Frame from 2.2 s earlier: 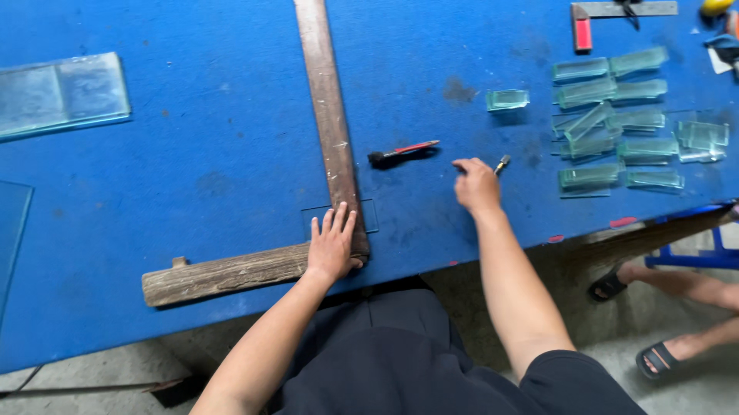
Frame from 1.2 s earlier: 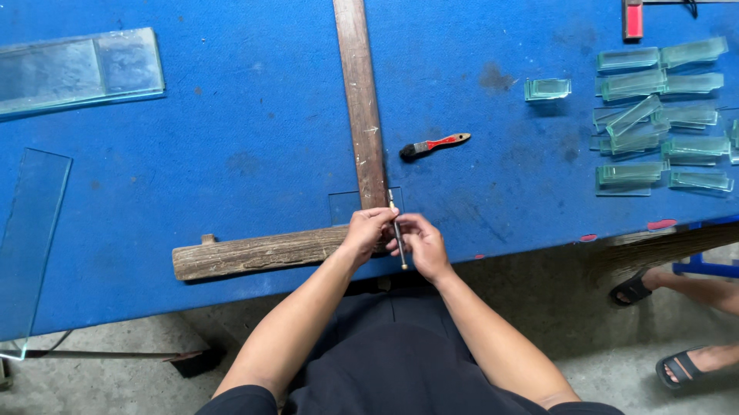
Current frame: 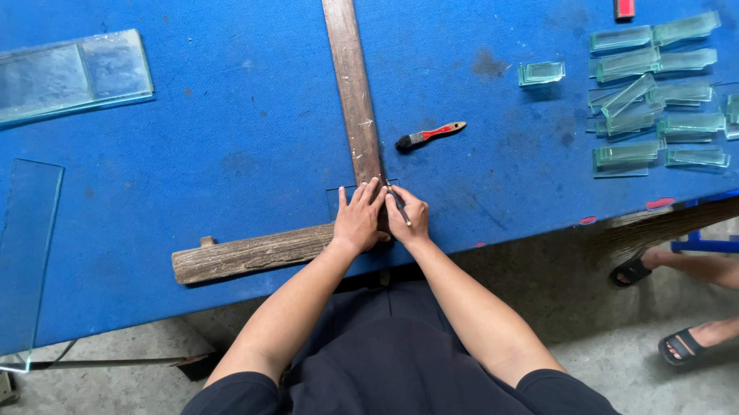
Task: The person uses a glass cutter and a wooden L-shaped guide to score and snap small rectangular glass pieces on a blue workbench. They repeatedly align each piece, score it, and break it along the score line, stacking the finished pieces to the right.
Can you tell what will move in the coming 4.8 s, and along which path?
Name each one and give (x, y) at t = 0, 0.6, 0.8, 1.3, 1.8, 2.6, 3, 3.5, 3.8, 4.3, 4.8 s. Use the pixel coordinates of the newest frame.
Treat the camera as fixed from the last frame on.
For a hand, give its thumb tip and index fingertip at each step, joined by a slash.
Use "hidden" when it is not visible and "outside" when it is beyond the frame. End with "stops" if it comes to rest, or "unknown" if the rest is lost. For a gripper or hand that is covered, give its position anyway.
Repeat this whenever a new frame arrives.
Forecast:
wooden L-shaped guide: (365, 153) (365, 154) (366, 153) (365, 153) (366, 156) (270, 169) stops
pen-shaped glass cutter: (398, 204) (396, 201) (395, 199) (399, 217) (424, 225) (493, 178) stops
small red-handled brush: (430, 135) (430, 135) (430, 135) (430, 135) (430, 135) (429, 136) (427, 197) (405, 216) (405, 214) (405, 221) (405, 221)
rectangular glass piece: (344, 201) (344, 201) (344, 201) (344, 201) (344, 201) (344, 201) (372, 199) (381, 179) (379, 179) (366, 168) (366, 166)
left hand: (386, 241)/(386, 189) (387, 241)/(386, 189) (387, 241)/(386, 189) (384, 239)/(385, 188) (375, 263)/(371, 196) (317, 233)/(306, 187) (371, 217)/(376, 173) (377, 200)/(376, 157) (385, 186)/(366, 150) (372, 168)/(351, 142) (372, 168)/(351, 143)
right hand: (389, 194)/(391, 186) (387, 191)/(387, 184) (386, 191)/(385, 186) (391, 207)/(390, 202) (414, 217)/(412, 213) (413, 131)/(417, 131) (426, 208)/(432, 190) (402, 222)/(408, 216) (405, 206)/(410, 205) (404, 123)/(406, 107) (396, 183)/(382, 143)

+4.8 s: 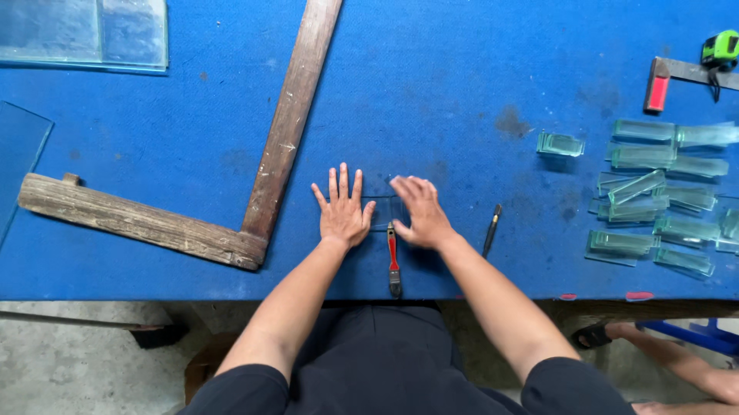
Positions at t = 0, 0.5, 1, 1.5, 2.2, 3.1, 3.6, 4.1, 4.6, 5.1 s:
wooden L-shaped guide: (273, 175) (273, 175) (273, 175) (276, 173) (373, 182) (366, 183) stops
small red-handled brush: (394, 259) (394, 259) (394, 259) (400, 263) (450, 312) (450, 312) (450, 312) (440, 270) (392, 276) (409, 246)
rectangular glass piece: (369, 213) (376, 223) (365, 243) (365, 243) (365, 243) (365, 243) (365, 243) (365, 243) (347, 247) (357, 238)
small glass strip: (397, 213) (426, 197) (551, 177) stops
left hand: (374, 203)/(360, 172) (370, 199)/(347, 167) (310, 221)/(269, 185) (257, 277)/(253, 207) (366, 242)/(331, 198) (354, 259)/(349, 189) (351, 264)/(348, 199) (352, 272)/(347, 201) (332, 271)/(331, 210) (331, 268)/(332, 210)
right hand: (395, 222)/(390, 181) (426, 214)/(435, 171) (530, 177)/(589, 169) (394, 264)/(397, 252) (391, 241)/(388, 186) (385, 242)/(381, 190) (440, 219)/(450, 204) (443, 228)/(442, 234) (384, 256)/(400, 216) (406, 229)/(404, 231)

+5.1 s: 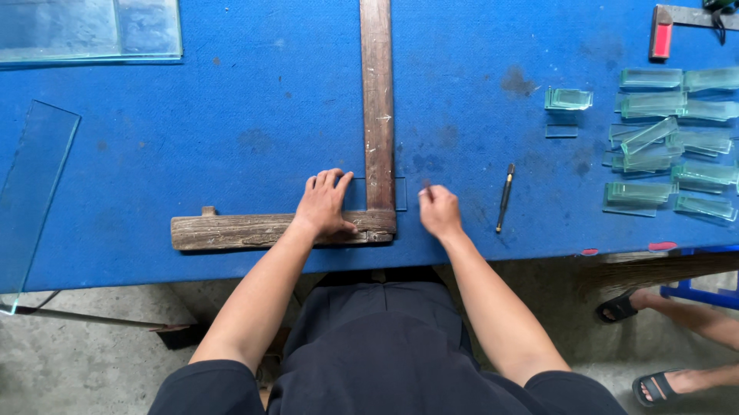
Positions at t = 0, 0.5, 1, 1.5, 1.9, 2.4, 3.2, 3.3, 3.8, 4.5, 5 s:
wooden L-shaped guide: (379, 148) (380, 147) (380, 150) (379, 150) (381, 148) (381, 149) (380, 148) (380, 149) (380, 150) (381, 153) (311, 152)
pen-shaped glass cutter: (505, 198) (505, 198) (505, 198) (496, 197) (447, 200) (420, 204) (406, 198) (407, 197) (407, 201) (495, 200) (509, 190)
small red-handled brush: (431, 193) (425, 195) (445, 155) (456, 150) stops
left hand: (354, 233)/(350, 176) (375, 242)/(376, 194) (373, 243)/(376, 195) (374, 245)/(376, 196) (390, 224)/(387, 182) (389, 236)/(394, 183) (389, 234)/(394, 183) (390, 235)/(394, 183) (389, 234)/(393, 184) (345, 253)/(352, 197) (259, 246)/(266, 192)
right hand: (424, 192)/(421, 194) (427, 188)/(419, 191) (451, 147)/(441, 150) (492, 201)/(497, 189) (432, 187)/(426, 187) (402, 187)/(406, 188) (399, 187)/(397, 183) (398, 186)/(396, 183) (399, 192)/(398, 190) (493, 188)/(499, 183) (462, 169)/(468, 145)

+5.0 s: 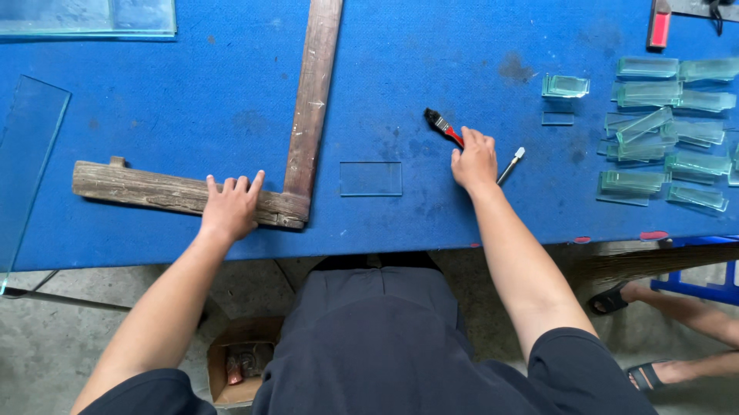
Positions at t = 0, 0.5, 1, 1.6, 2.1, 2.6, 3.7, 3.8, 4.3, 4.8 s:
wooden L-shaped guide: (306, 134) (307, 132) (307, 132) (307, 132) (307, 132) (307, 132) (307, 132) (307, 132) (305, 133) (369, 135)
small red-handled brush: (451, 134) (437, 192) (408, 210) (405, 208) (404, 215) (404, 215) (404, 215) (404, 215) (416, 201) (449, 219)
rectangular glass piece: (371, 179) (381, 178) (385, 169) (389, 166) (394, 163) (392, 160) (375, 164) stops
left hand: (253, 228)/(260, 173) (376, 198)/(390, 154) (383, 184)/(390, 137) (385, 186)/(393, 143) (390, 149)/(374, 125) (389, 150)/(375, 122) (311, 172)/(284, 130) (301, 185)/(271, 141) (286, 233)/(283, 169) (364, 237)/(355, 175)
right hand: (457, 153)/(464, 129) (434, 203)/(429, 192) (404, 204)/(409, 210) (402, 210)/(409, 203) (414, 138)/(425, 125) (414, 140)/(423, 124) (540, 126)/(598, 96) (540, 119)/(597, 101) (413, 209)/(416, 192) (399, 185)/(390, 139)

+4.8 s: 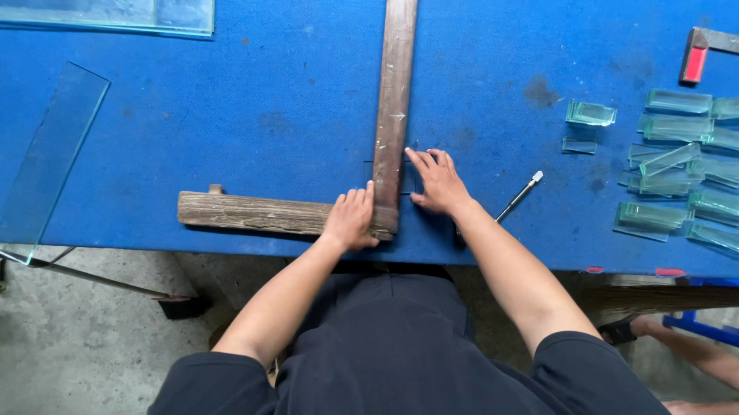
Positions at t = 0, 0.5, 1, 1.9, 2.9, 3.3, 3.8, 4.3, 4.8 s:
pen-shaped glass cutter: (516, 199) (516, 199) (516, 199) (516, 199) (516, 199) (492, 209) (437, 196) (419, 205) (412, 204)
small red-handled brush: (460, 235) hidden hidden (460, 203) (466, 143) stops
rectangular glass piece: (396, 178) (399, 183) (407, 187) (401, 193) stops
left hand: (374, 245)/(371, 183) (379, 245)/(377, 188) (368, 237)/(380, 165) (397, 225)/(393, 183) (394, 239)/(398, 195) (388, 233)/(397, 192) (388, 233)/(402, 185) (389, 232)/(401, 183) (396, 206)/(409, 186)
right hand: (413, 197)/(409, 151) (415, 205)/(411, 162) (418, 207)/(414, 167) (454, 215)/(471, 204) (458, 160)/(458, 173) (489, 202)/(486, 195) (430, 185)/(423, 179) (409, 193)/(412, 183) (405, 191)/(406, 184)

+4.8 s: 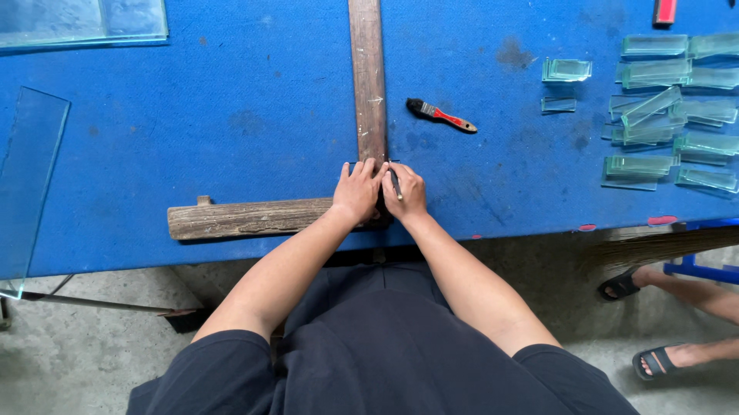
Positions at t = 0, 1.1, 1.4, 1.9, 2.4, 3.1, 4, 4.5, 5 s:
wooden L-shaped guide: (371, 130) (371, 129) (371, 131) (372, 128) (278, 141) (271, 133) stops
pen-shaped glass cutter: (395, 183) (401, 178) (400, 197) (473, 192) (514, 157) stops
small red-handled brush: (441, 115) (441, 115) (441, 115) (441, 115) (439, 112) (408, 197) (402, 190) (402, 190) (400, 195)
rectangular glass piece: (381, 174) (381, 174) (381, 174) (381, 174) (381, 174) (379, 170) (387, 149) (386, 147) (391, 137)
left hand: (379, 187)/(389, 166) (376, 186)/(389, 165) (376, 187)/(389, 166) (350, 241)/(349, 180) (240, 222)/(242, 174) (373, 185)/(377, 142) (378, 169)/(381, 128) (383, 170)/(383, 124) (382, 123)/(363, 98)
right hand: (387, 172)/(386, 164) (392, 168)/(389, 164) (392, 188)/(389, 184) (458, 167)/(463, 162) (445, 130)/(458, 108) (406, 206)/(408, 189) (395, 185)/(403, 177) (394, 184)/(402, 177) (404, 120)/(418, 105)

